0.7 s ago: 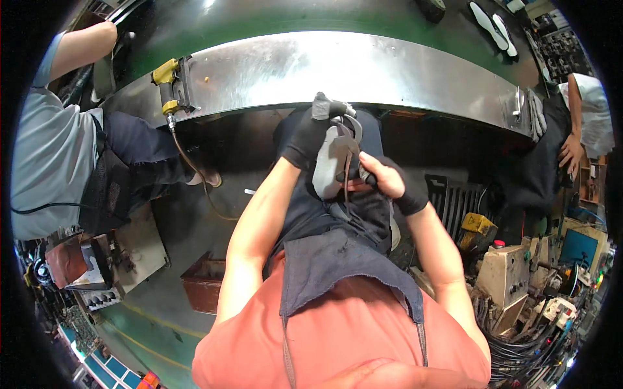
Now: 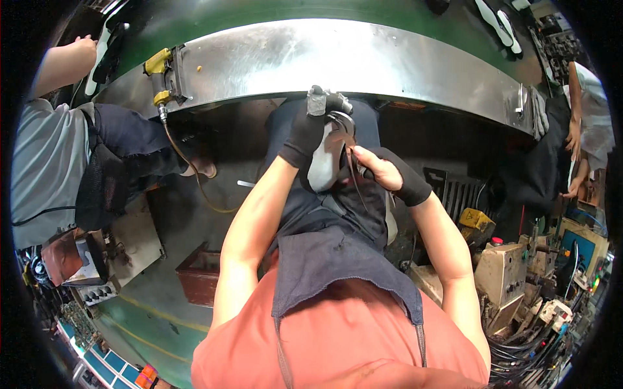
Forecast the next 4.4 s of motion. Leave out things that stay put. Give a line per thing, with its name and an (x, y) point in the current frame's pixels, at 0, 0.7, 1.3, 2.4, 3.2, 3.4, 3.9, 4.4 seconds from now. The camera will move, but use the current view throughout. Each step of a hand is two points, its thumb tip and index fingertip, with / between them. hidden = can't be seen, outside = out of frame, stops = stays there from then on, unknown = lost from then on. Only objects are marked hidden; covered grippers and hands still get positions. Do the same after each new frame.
black shoe on a last with white insole: (328, 154) (337, 211) (341, 202) (336, 157) (333, 160) (335, 161) (331, 162) (341, 150)
metal lasting pliers: (347, 144) hidden hidden (358, 130) (348, 156) (352, 149) (350, 188) (329, 218)
left hand: (317, 91)/(346, 110) (298, 164)/(322, 158) (298, 152)/(325, 158) (336, 170)/(310, 142) (316, 142)/(309, 132) (326, 148)/(313, 133) (315, 190)/(318, 179) (337, 201)/(320, 173)
right hand: (358, 146)/(345, 163) (357, 243)/(362, 230) (354, 220)/(349, 207) (366, 152)/(373, 160) (359, 161)/(368, 173) (363, 157)/(384, 158) (358, 199)/(364, 203) (341, 215)/(350, 201)

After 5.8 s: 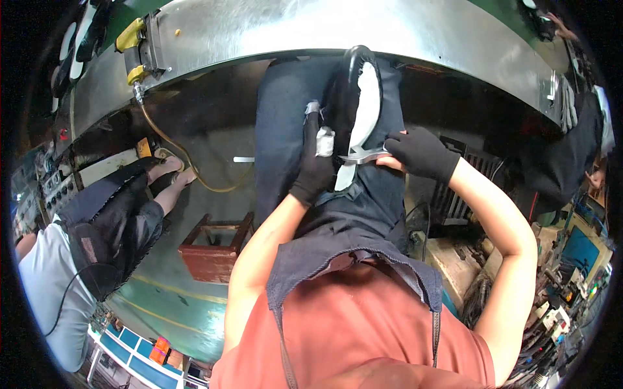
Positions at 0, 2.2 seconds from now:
black shoe on a last with white insole: (354, 115) (367, 112)
metal lasting pliers: (368, 156) (349, 178)
left hand: (343, 140)/(314, 109) (364, 121)/(352, 97)
right hand: (384, 165)/(398, 153) (373, 204)/(391, 187)

